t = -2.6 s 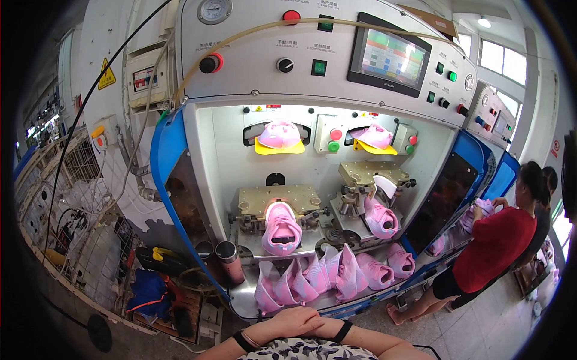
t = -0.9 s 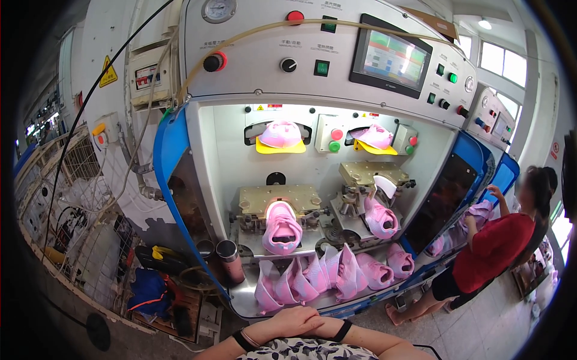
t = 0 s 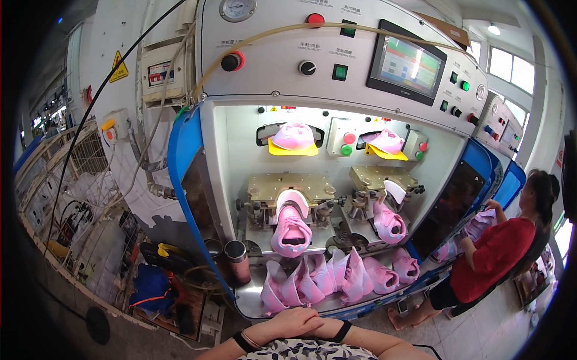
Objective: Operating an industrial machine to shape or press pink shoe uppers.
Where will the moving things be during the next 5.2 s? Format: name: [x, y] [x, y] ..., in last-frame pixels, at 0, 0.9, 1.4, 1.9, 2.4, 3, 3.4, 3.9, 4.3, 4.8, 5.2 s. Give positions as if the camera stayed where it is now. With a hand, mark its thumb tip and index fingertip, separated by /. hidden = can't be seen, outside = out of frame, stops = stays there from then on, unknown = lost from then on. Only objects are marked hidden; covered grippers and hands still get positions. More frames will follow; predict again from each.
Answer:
pink shoe upper: [291, 232] [292, 230] [330, 258] [394, 279] [410, 280] [403, 277] [410, 298] [408, 290] [418, 280] [415, 288] [419, 279]
left hand: [320, 322]/[316, 319] [277, 292]/[275, 297] [290, 256]/[307, 255] [386, 266]/[392, 266] [396, 266]/[397, 267] [395, 273]/[393, 273] [400, 282]/[399, 282] [404, 278]/[400, 279] [408, 271]/[400, 274] [397, 274]/[398, 271] [390, 295]/[390, 266]
right hand: [299, 334]/[293, 330] [289, 249]/[298, 240] [345, 296]/[344, 285] [381, 309]/[389, 293] [406, 305]/[410, 296] [408, 287]/[419, 269] [410, 289]/[413, 285] [408, 281]/[409, 277] [428, 269]/[432, 265] [429, 272]/[436, 258] [445, 260]/[453, 250]

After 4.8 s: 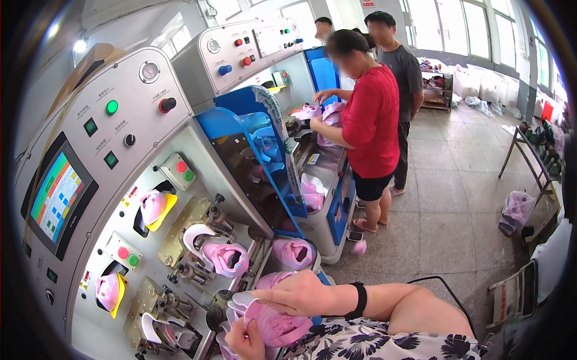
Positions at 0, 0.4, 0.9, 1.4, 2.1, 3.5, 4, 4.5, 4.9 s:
pink shoe upper: [276, 322] [276, 305] [271, 306] [275, 313] [274, 314] [238, 328] outside outside outside
left hand: [251, 322]/[249, 320] [276, 330]/[251, 307] [275, 335]/[249, 313] [275, 340]/[252, 320] [279, 338]/[254, 328] [250, 354]/[228, 346] [210, 358]/[221, 354] outside outside
right hand: [267, 304]/[256, 291] [272, 275]/[265, 262] [278, 277]/[269, 261] [277, 286]/[264, 277] [277, 283]/[269, 271] [241, 281]/[236, 281] [248, 284]/[250, 280] [244, 275]/[238, 263] [238, 265]/[241, 258]

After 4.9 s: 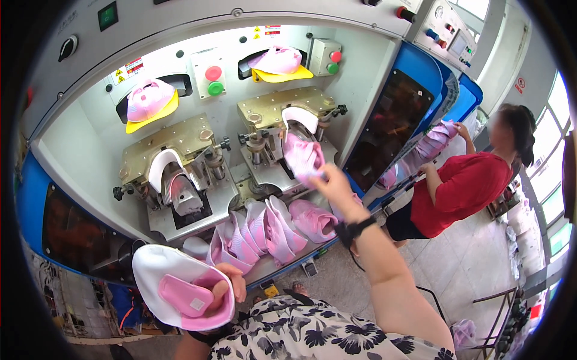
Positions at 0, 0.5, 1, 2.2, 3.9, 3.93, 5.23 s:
pink shoe upper: [183, 288] [186, 284] [267, 233] [200, 273] [175, 230] [176, 231] [145, 197]
pink shoe upper: [304, 159] [361, 182] [356, 239] [314, 220] [300, 229] stops
left hand: [227, 284]/[238, 273] [235, 274]/[241, 271] [308, 233]/[325, 230] [241, 250]/[245, 249] [170, 275]/[169, 261] [170, 275]/[170, 261] [140, 237]/[143, 233]
right hand: [312, 177]/[318, 172] [364, 216]/[368, 211] [363, 269]/[366, 265] [330, 242]/[331, 230] [139, 167]/[156, 163] [141, 156]/[161, 154] [151, 103]/[155, 88]

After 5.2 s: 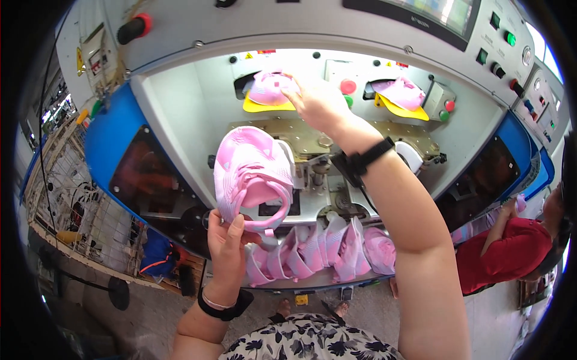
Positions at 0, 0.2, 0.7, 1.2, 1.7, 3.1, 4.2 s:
pink shoe upper: [253, 178] [238, 172] [278, 90] [274, 85] stops
pink shoe upper: [271, 88] [279, 93] [393, 210] [370, 228] [277, 239] [274, 194] [274, 190]
left hand: [236, 214]/[237, 210] [215, 200]/[220, 198] [256, 75]/[259, 85] [302, 145]/[301, 128] [266, 273]/[252, 235] [263, 214]/[276, 212] [259, 208]/[274, 209]
right hand: [285, 93]/[290, 79] [276, 96]/[286, 77] [392, 253]/[409, 247] [372, 274]/[391, 262] [329, 142]/[354, 115] [267, 206]/[274, 186] unknown

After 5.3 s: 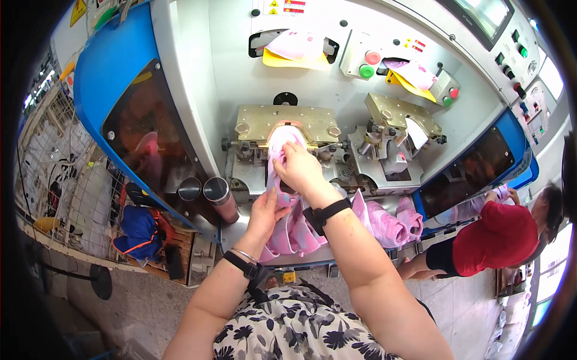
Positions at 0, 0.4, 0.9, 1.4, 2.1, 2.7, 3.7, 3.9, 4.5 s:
pink shoe upper: [362, 219] [362, 219] [353, 222] [375, 214] [354, 214] [323, 271] [407, 228] [408, 210] [404, 209]
pink shoe upper: [413, 75] [413, 75] [413, 75] [413, 75] [413, 75] [415, 105] [404, 173] [404, 162] [396, 159]
left hand: [272, 188]/[283, 190] [263, 184]/[274, 186] [343, 254]/[346, 253] [368, 246]/[366, 234] [345, 213]/[351, 206] [324, 211]/[336, 227] [403, 196]/[400, 203] [401, 184]/[402, 190] [395, 185]/[398, 189]
right hand: [276, 162]/[286, 146] [284, 182]/[296, 162] [366, 233]/[367, 229] [409, 227]/[396, 221] [446, 105]/[446, 100] [417, 132]/[421, 130] [412, 206]/[415, 197] [418, 183]/[420, 172] [397, 175]/[396, 163]

